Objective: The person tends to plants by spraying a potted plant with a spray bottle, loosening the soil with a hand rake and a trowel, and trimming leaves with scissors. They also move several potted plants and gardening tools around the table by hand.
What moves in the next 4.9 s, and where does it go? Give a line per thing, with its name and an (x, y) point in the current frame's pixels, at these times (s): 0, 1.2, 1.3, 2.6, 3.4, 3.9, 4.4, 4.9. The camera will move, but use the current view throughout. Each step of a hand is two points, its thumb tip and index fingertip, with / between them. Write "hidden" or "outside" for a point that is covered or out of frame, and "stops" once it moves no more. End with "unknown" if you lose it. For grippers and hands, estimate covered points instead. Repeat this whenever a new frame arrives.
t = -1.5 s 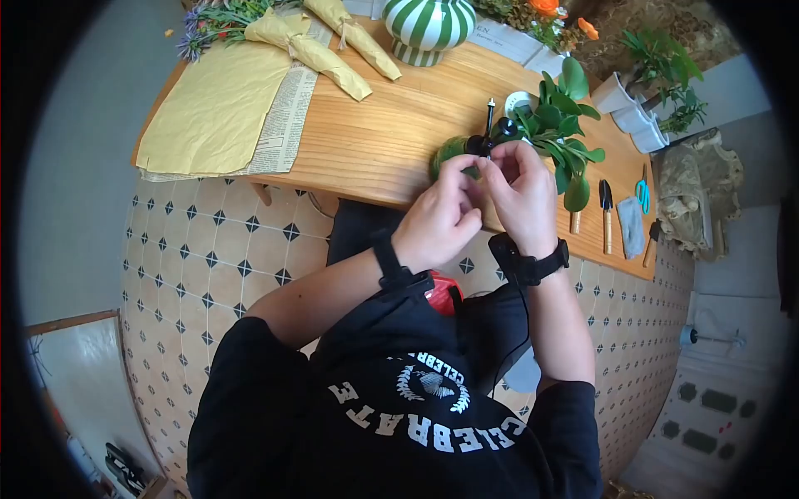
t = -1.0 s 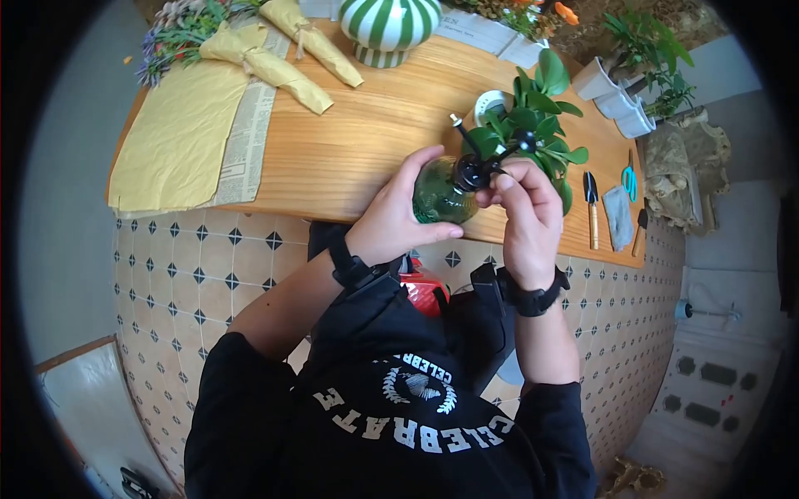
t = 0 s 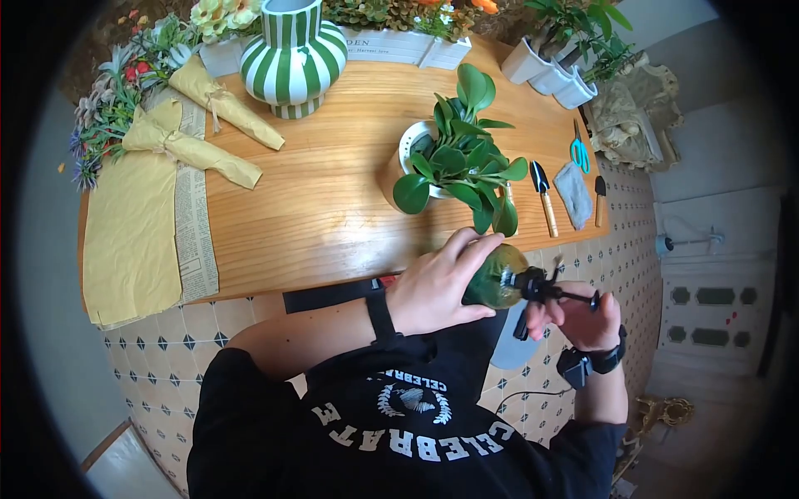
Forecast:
green glass spray bottle: (502, 278) (557, 208) (555, 207) (567, 175) (523, 261) (477, 281) (466, 280) (490, 282)
left hand: (483, 312)/(496, 240) (399, 171)/(418, 137) stops
right hand: (616, 290)/(559, 325) (613, 163)/(613, 213) (611, 163)/(613, 213) (602, 136)/(619, 191) (607, 243)/(572, 290) (565, 296)/(515, 326) (546, 299)/(501, 328) (549, 286)/(524, 317)

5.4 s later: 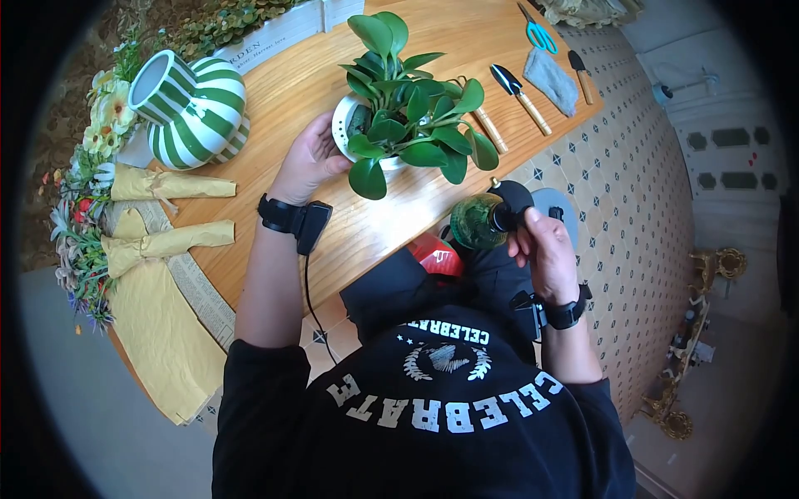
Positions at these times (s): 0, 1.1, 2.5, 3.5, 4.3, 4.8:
green glass spray bottle: (482, 221) (489, 216) (530, 68) (533, 174) (537, 152) (527, 154)
right hand: (537, 206)/(525, 246) (550, 208)/(540, 241) (529, 48)/(538, 77) (587, 119)/(588, 173) (613, 117)/(595, 164) (583, 138)/(577, 183)

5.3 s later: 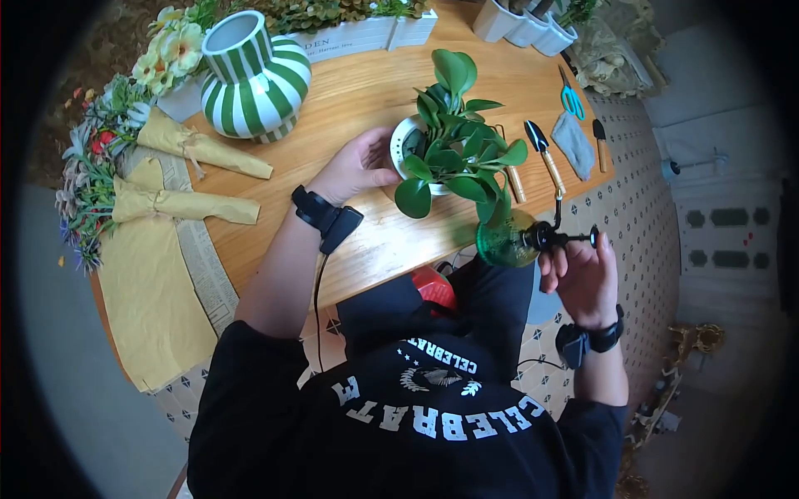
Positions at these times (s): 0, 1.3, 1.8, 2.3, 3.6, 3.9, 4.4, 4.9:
green glass spray bottle: (513, 237) (601, 205) (573, 115) (545, 104) stops
left hand: (398, 178)/(408, 131) (398, 178)/(407, 129) (396, 178)/(404, 130) (398, 173)/(406, 132) (389, 185)/(383, 141) (416, 209)/(384, 150) (435, 203)/(390, 139) (435, 201)/(404, 124)
right hand: (609, 230)/(566, 270) (679, 215)/(645, 240) (619, 92)/(601, 113) (590, 79)/(572, 97) (549, 221)/(542, 226) (529, 187)/(524, 188) (530, 181)/(527, 188) (529, 178)/(525, 187)

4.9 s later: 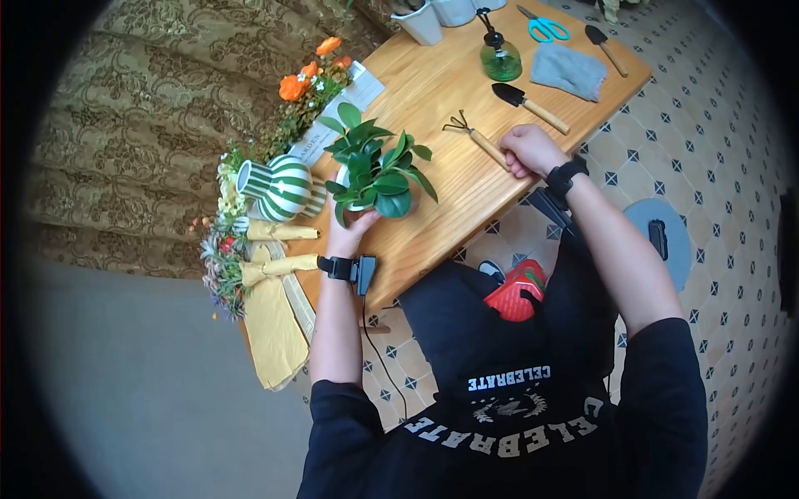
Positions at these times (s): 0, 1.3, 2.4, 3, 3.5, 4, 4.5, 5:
round-leaved plant in white-rimmed clear pot: (370, 177) (378, 168) (389, 151) (391, 154) (388, 150) (398, 125) (389, 78) (385, 55)
left hand: (381, 214)/(341, 174) (391, 207)/(347, 163) (421, 180)/(372, 160) (413, 204)/(381, 178) (408, 204)/(376, 176) (414, 181)/(391, 155) (401, 127)/(375, 102) (399, 84)/(375, 72)
right hand: (502, 141)/(504, 152) (503, 140)/(505, 151) (503, 140)/(505, 151) (489, 130)/(498, 132) (397, 188)/(422, 116) (392, 160)/(426, 87) (390, 100)/(417, 42) (383, 68)/(399, 24)

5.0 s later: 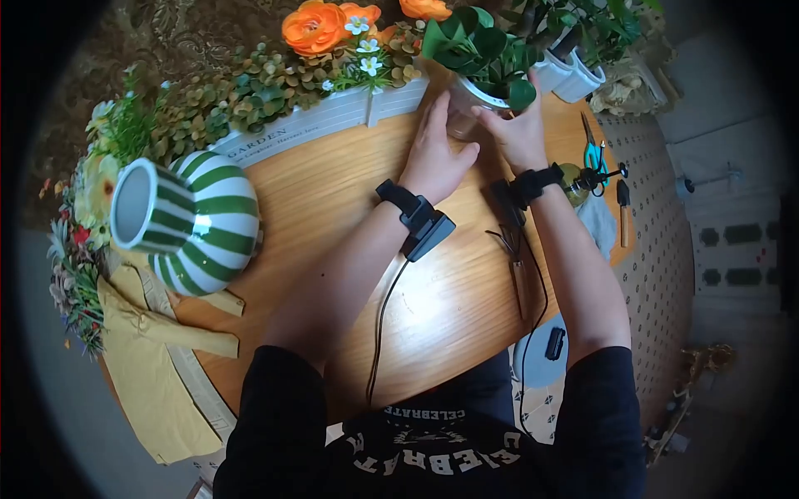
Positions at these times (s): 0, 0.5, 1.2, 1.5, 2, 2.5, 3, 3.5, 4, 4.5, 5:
round-leaved plant in white-rimmed clear pot: (477, 87) (464, 72) (459, 64) stops
left hand: (473, 147)/(442, 95) (463, 145)/(432, 103) (463, 146)/(433, 105) (463, 147)/(435, 106) (462, 147)/(436, 107) (462, 146)/(436, 107) (454, 144)/(429, 105) unknown
right hand: (473, 112)/(527, 70) (459, 96)/(493, 60) (449, 89)/(475, 64) (445, 85)/(472, 60) (441, 81)/(468, 59) (452, 90)/(481, 65) (438, 78)/(493, 52) (439, 78)/(485, 55) (518, 74)/(561, 73) (504, 47)/(543, 44) (509, 68)/(543, 61)

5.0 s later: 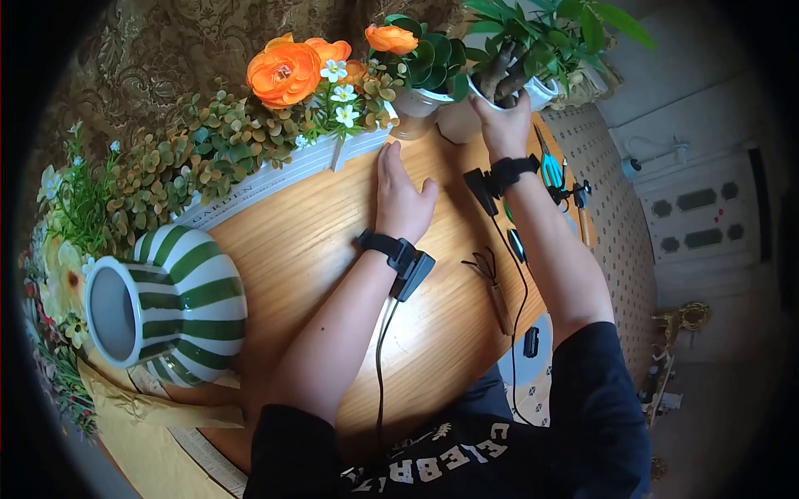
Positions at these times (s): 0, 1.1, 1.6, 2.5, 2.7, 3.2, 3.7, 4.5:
money tree in white faceted pot: (489, 94) (458, 286) (435, 278) (419, 358) (411, 348) (398, 338) (412, 352) (404, 346)
left hand: (425, 179)/(393, 142) (420, 314)/(416, 261) (446, 327)/(406, 275) (444, 389)/(408, 363) (435, 383)/(388, 355) (430, 379)/(367, 358) (444, 379)/(394, 351) (433, 365)/(380, 349)
right hand: (474, 97)/(506, 86) (446, 334)/(502, 266) (509, 319)/(529, 284) (509, 312)/(516, 308) (514, 310)/(518, 303) (509, 315)/(515, 306) (513, 314)/(516, 309) (504, 312)/(508, 302)

